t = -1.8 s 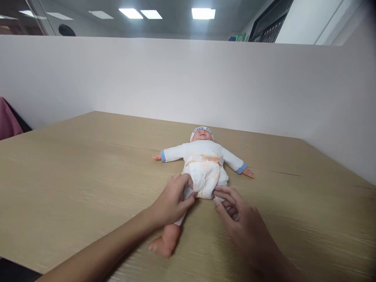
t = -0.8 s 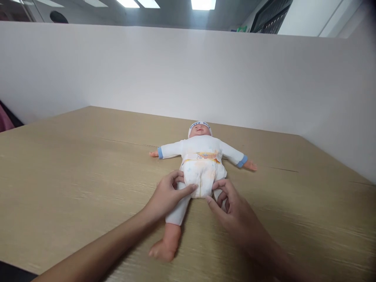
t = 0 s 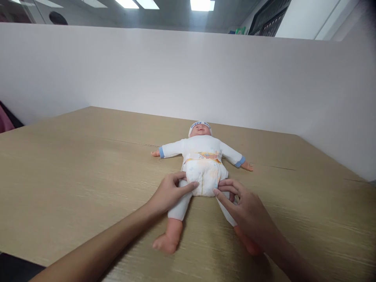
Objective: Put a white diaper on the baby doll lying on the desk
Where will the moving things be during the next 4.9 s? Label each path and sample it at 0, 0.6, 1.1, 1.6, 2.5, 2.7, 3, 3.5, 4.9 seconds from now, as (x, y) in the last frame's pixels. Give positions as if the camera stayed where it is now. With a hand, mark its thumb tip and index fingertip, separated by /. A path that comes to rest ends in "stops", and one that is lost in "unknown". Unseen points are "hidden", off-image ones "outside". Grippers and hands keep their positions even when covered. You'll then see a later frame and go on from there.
baby doll in white outfit: (201, 155) (201, 155) (201, 155) (201, 155) (201, 155) (201, 155) (201, 156) (201, 156) outside
white diaper with orange print: (203, 175) (202, 174) (201, 174) (201, 174) (202, 173) (202, 173) (202, 173) (203, 174) outside
left hand: (200, 183)/(199, 182) (197, 176)/(199, 179) (195, 173)/(195, 180) (194, 174)/(188, 180) (173, 162)/(179, 170) (169, 153)/(170, 162) (178, 147)/(174, 141) (182, 153)/(174, 151) unknown
right hand: (215, 189)/(217, 188) (209, 188)/(209, 190) (209, 188)/(212, 191) (213, 187)/(215, 190) (230, 184)/(226, 175) (240, 173)/(237, 168) (228, 158)/(231, 150) (224, 158)/(225, 157) outside

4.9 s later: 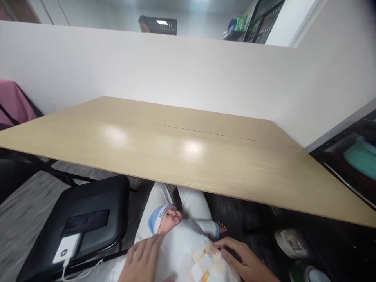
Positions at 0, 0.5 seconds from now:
baby doll in white outfit: (181, 251) (177, 241)
white diaper with orange print: (210, 266) (217, 263)
left hand: (179, 277)/(176, 241) (216, 275)/(215, 266)
right hand: (221, 251)/(213, 250) (217, 237)/(217, 247)

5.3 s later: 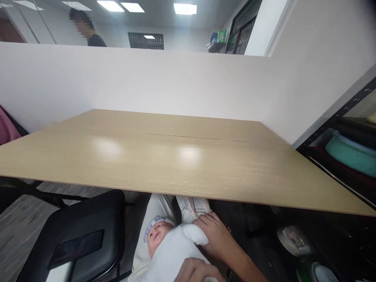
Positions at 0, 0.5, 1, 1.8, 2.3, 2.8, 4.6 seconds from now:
baby doll in white outfit: (173, 255) (168, 253) (184, 243) (195, 195) (192, 165) (189, 145) (189, 139)
right hand: (200, 235)/(195, 234) (189, 228)/(183, 227) (224, 212)/(214, 205) (226, 189)/(222, 184) (213, 161)/(215, 159) (205, 143)/(207, 142) (212, 141)/(214, 142)

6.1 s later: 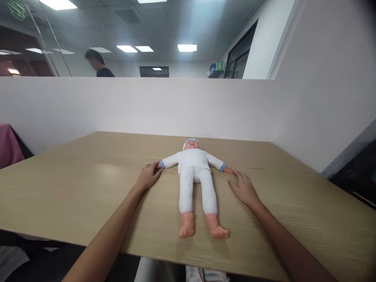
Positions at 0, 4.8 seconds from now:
white diaper with orange print: (206, 275) (197, 267)
right hand: (230, 179)/(232, 171) (198, 265)/(195, 233)

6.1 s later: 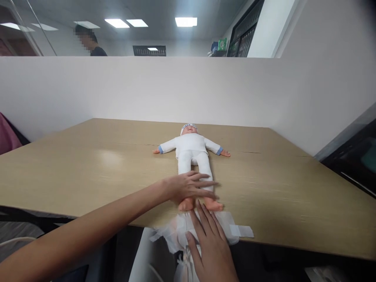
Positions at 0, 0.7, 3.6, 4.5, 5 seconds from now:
baby doll in white outfit: (192, 149) (189, 140) (188, 146) stops
white diaper with orange print: (191, 237) (194, 216) (186, 176) stops
left hand: (183, 200)/(215, 199) (209, 162)/(220, 158) (166, 178)/(176, 171) (165, 182)/(180, 177) (161, 186)/(180, 180)
right hand: (191, 233)/(190, 208) (190, 221)/(187, 196) (214, 170)/(204, 171) (212, 175)/(201, 177) (201, 193)/(194, 173)

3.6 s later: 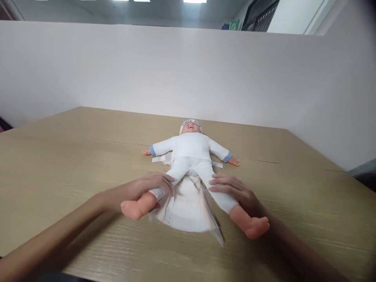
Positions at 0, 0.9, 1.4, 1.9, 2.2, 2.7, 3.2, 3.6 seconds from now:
white diaper with orange print: (188, 202) (188, 202) (186, 205) (189, 197) (193, 187) (193, 158) (191, 160) (190, 163)
left hand: (156, 207)/(172, 198) (155, 208)/(178, 204) (150, 212)/(178, 208) (174, 228)/(180, 204) (173, 183)/(172, 188) (187, 137)/(182, 145) (187, 138)/(183, 145) (187, 140)/(178, 149)
right hand: (229, 199)/(212, 194) (222, 197)/(206, 200) (206, 224)/(198, 196) (217, 203)/(204, 199) (219, 191)/(211, 189) (208, 145)/(206, 150) (219, 137)/(219, 138) (197, 154)/(191, 144)

